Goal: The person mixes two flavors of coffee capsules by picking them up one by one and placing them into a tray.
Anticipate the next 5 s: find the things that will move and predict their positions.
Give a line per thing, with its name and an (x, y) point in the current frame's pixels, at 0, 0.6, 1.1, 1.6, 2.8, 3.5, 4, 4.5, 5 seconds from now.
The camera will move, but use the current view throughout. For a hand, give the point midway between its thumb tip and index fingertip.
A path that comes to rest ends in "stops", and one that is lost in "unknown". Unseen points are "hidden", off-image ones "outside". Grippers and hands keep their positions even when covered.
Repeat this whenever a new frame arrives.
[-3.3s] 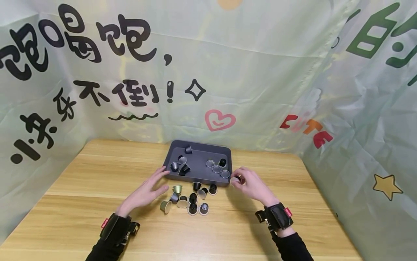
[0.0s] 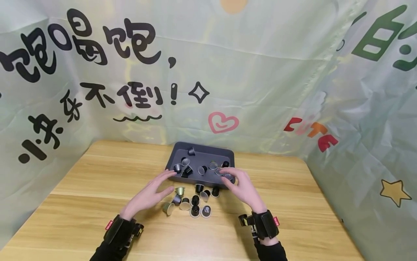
left hand: (177, 182) (181, 189) (181, 194) (177, 202) (174, 214) (166, 218) (161, 218) (164, 217) (168, 212)

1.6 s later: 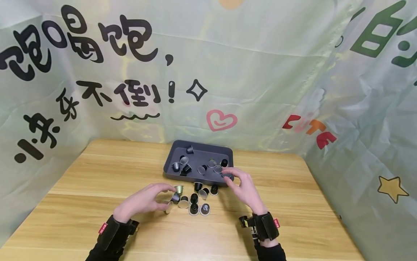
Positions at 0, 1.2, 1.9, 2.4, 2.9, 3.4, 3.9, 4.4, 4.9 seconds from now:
gold coffee capsule: (168, 207) (167, 207) (162, 208) (159, 209) (160, 208) (162, 204) (162, 200) (165, 189) (169, 175)
left hand: (176, 200) (172, 213) (165, 217) (160, 216) (162, 215) (167, 211) (169, 206) (172, 194) (177, 180)

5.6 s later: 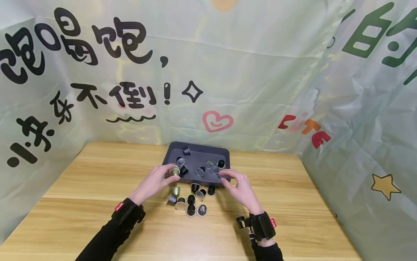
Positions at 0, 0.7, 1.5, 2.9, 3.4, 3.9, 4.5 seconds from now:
gold coffee capsule: (175, 172) (181, 167) (185, 165) (195, 173) stops
left hand: (182, 176) (189, 169) (191, 167) (172, 169) (165, 174) (168, 177) (169, 179)
right hand: (223, 178) (223, 179) (223, 178) (221, 187) (218, 193) stops

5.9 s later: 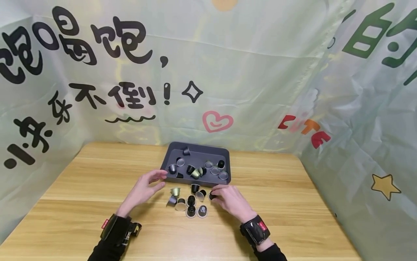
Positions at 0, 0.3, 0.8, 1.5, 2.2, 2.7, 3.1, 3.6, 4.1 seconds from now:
black coffee capsule: (213, 196) (218, 199) (220, 202) (221, 198) (229, 188) (227, 167) (224, 158) (222, 153) (217, 156)
right hand: (215, 199) (217, 204) (219, 207) (220, 202) (224, 186) (225, 169) (224, 161) (222, 155) (220, 157)

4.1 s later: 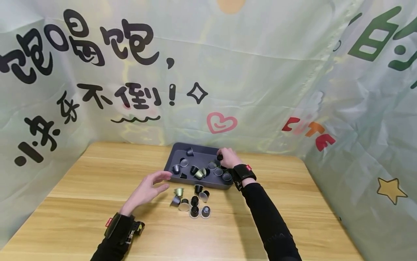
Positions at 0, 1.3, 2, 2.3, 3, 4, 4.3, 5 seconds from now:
gold coffee capsule: (179, 192) (179, 192) (179, 192) (180, 193) (180, 193) (172, 188) (167, 187) (161, 190)
left hand: (172, 182) (175, 182) (185, 188) (186, 191) (184, 190) (175, 188) (168, 192) (162, 197)
right hand: (223, 158) (229, 168) (230, 172) (230, 173) (230, 174) stops

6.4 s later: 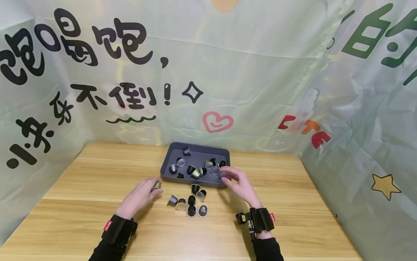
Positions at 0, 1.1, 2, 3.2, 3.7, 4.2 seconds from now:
gold coffee capsule: (156, 186) (159, 179) (167, 170) (181, 164) stops
left hand: (164, 190) (168, 180) (175, 169) (188, 164) stops

